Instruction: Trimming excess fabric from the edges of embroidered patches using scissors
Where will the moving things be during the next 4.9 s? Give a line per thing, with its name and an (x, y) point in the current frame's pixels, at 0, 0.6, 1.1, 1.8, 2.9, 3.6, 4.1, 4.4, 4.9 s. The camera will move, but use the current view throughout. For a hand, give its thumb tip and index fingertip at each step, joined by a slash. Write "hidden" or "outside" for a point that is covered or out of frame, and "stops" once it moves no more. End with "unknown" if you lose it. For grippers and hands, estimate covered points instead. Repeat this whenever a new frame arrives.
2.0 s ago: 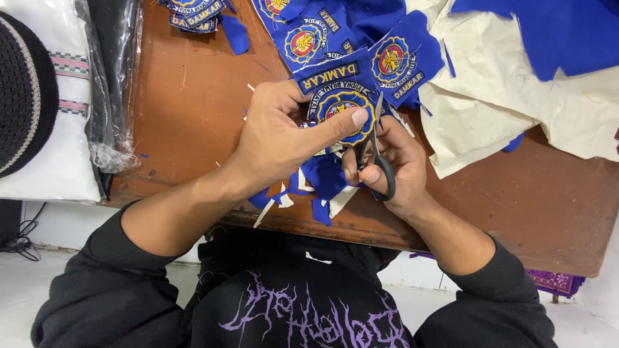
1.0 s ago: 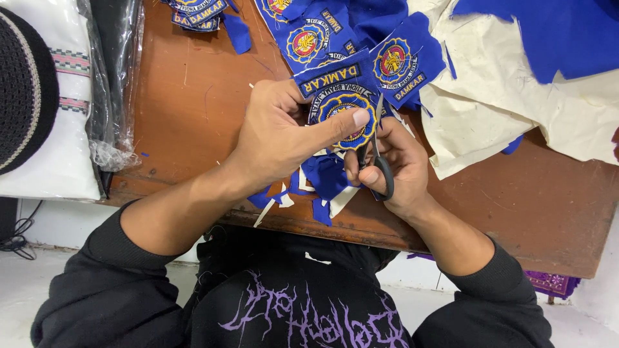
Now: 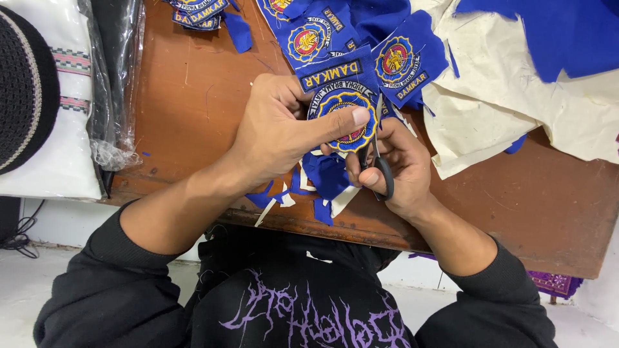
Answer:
left hand: (365, 112)/(343, 133) (361, 115)/(345, 123) (361, 116)/(339, 128) (361, 115)/(357, 110) (360, 108)/(346, 126) (360, 108)/(336, 133) (358, 111)/(314, 135) (355, 110)/(319, 135) (359, 116)/(302, 136)
right hand: (366, 177)/(364, 147) (365, 177)/(363, 147) (364, 178)/(364, 148) (362, 180)/(365, 149) (375, 178)/(363, 150) (370, 180)/(360, 153) (370, 180)/(360, 154) (369, 179)/(359, 153) (380, 182)/(357, 154)

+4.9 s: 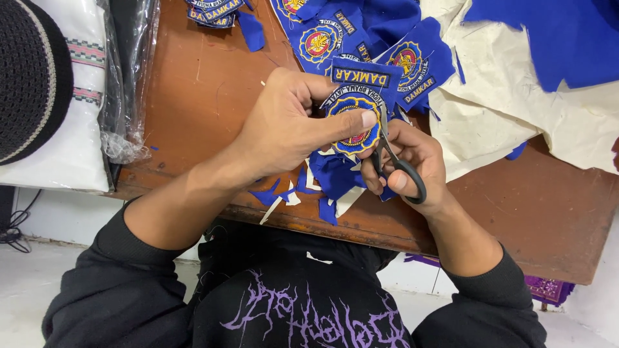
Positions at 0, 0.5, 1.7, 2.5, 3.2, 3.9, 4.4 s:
left hand: (372, 116)/(316, 134) (372, 113)/(332, 138) (380, 114)/(365, 126) (376, 106)/(370, 121) (375, 106)/(343, 139) (376, 110)/(351, 140) (376, 110)/(356, 140)
right hand: (391, 181)/(366, 154) (386, 178)/(369, 154) (385, 171)/(371, 142) (381, 170)/(370, 141) (375, 170)/(373, 143) stops

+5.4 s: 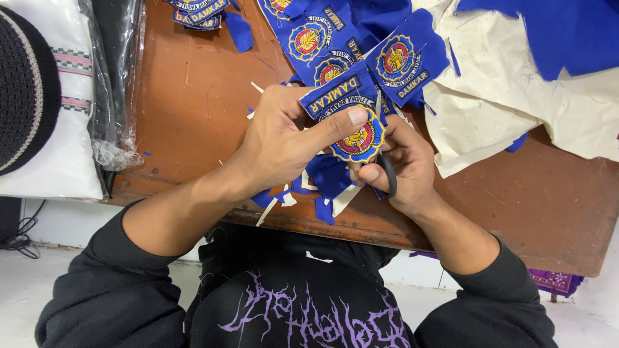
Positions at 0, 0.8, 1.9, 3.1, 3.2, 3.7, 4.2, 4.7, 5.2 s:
blue embroidered DAMKAR patch: (348, 115) (348, 115) (351, 125) (347, 126) (347, 126) (344, 126) (343, 116) (345, 117) (322, 81)
black-handled scissors: (380, 152) (381, 153) (385, 155) (382, 154) (383, 156) (381, 155) (377, 151) (378, 151) (363, 155)
left hand: (363, 114)/(342, 142) (361, 113)/(328, 143) (365, 124)/(333, 150) (366, 125)/(335, 150) (366, 123)/(334, 150) (365, 125)/(359, 140) (359, 110)/(369, 112) (358, 112)/(369, 114) (336, 74)/(343, 85)
right hand: (365, 173)/(369, 149) (363, 174)/(369, 148) (366, 174)/(369, 145) (363, 176)/(366, 143) (364, 176)/(367, 143) (364, 178)/(365, 145) (362, 178)/(367, 146) (363, 177)/(366, 146) (345, 171)/(346, 139)

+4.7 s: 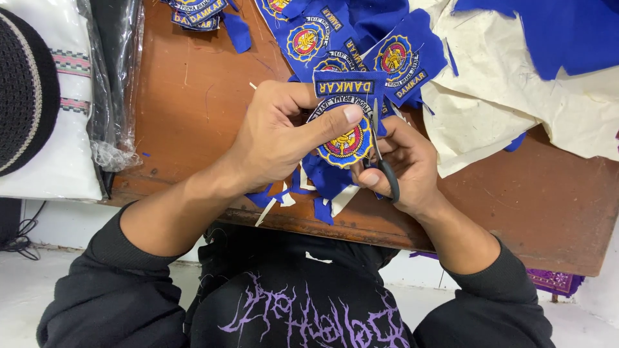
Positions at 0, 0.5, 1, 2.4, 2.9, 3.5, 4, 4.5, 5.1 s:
blue embroidered DAMKAR patch: (343, 118) (320, 82) (316, 73) (377, 96) (375, 96) (396, 89) (381, 97) (384, 95) (349, 48)
black-handled scissors: (376, 152) (361, 155) (387, 118) (428, 102) (428, 103) (448, 100) (436, 93) (437, 91) (430, 115)
left hand: (356, 112)/(367, 114) (334, 75)/(341, 86) (330, 66)/(329, 89) (378, 135)/(368, 70) (377, 134)/(371, 73) (405, 124)/(399, 70) (374, 113)/(386, 86) (393, 130)/(388, 94) (364, 80)/(361, 38)
right hand: (362, 178)/(365, 147) (343, 171)/(344, 140) (374, 148)/(380, 122) (398, 106)/(416, 83) (397, 107)/(421, 85) (414, 109)/(439, 83) (400, 108)/(426, 80) (401, 103)/(426, 79) (405, 144)/(402, 82)

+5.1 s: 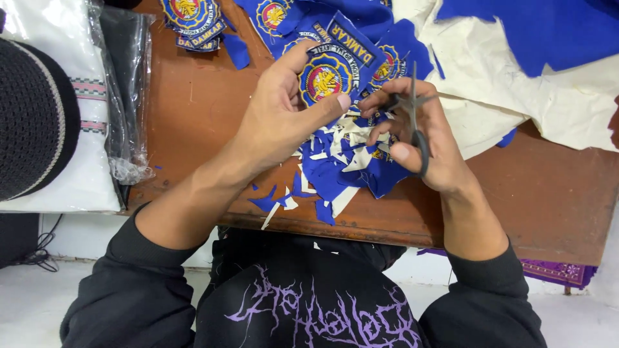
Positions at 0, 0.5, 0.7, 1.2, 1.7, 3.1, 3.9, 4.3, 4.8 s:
blue embroidered DAMKAR patch: (336, 66) (337, 67) (337, 68) (333, 66) (329, 68) (335, 86) (333, 103) stops
black-handled scissors: (414, 121) (394, 132) (386, 118) (381, 121) (377, 134) (372, 140) stops
left hand: (350, 94)/(347, 56) (354, 98)/(346, 59) (354, 99)/(349, 60) (351, 91)/(339, 67) (344, 94)/(331, 60) (358, 112)/(338, 83) (354, 116)/(353, 116) (354, 115)/(353, 118) (353, 113)/(343, 123)
right hand: (393, 148)/(388, 91) (371, 176)/(371, 122) (365, 155)/(366, 116) (375, 145)/(381, 110) (373, 155)/(374, 120) (369, 162)/(363, 126) (375, 166)/(370, 135) stops

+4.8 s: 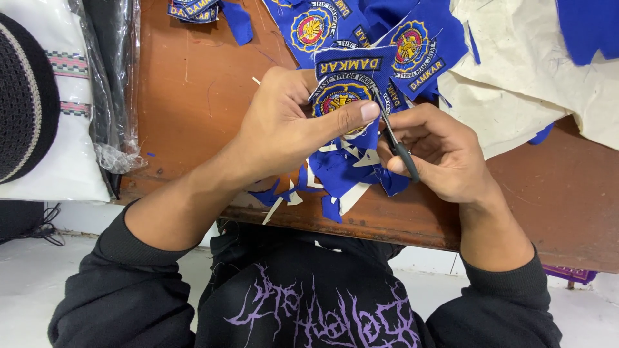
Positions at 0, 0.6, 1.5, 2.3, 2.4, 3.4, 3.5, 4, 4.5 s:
blue embroidered DAMKAR patch: (346, 93) (348, 96) (348, 95) (367, 124) (371, 140) (428, 86) (426, 90) (404, 116) (385, 115)
black-handled scissors: (394, 140) (391, 141) (390, 142) (452, 94) (447, 100) (515, 72) (514, 73) (478, 85) (454, 88)
left hand: (374, 107)/(360, 117) (377, 111)/(359, 123) (377, 114)/(366, 117) (394, 149)/(385, 149) (395, 164)/(393, 151) (394, 118)/(393, 121) (390, 110)/(387, 115) (414, 142)/(402, 95) (405, 125)/(405, 101)
right hand: (390, 165)/(387, 129) (385, 165)/(382, 129) (384, 166)/(380, 128) (413, 134)/(443, 90) (406, 133)/(441, 96) (468, 85)/(502, 64) (467, 86)/(495, 65) (432, 107)/(463, 79) (414, 106)/(447, 73)

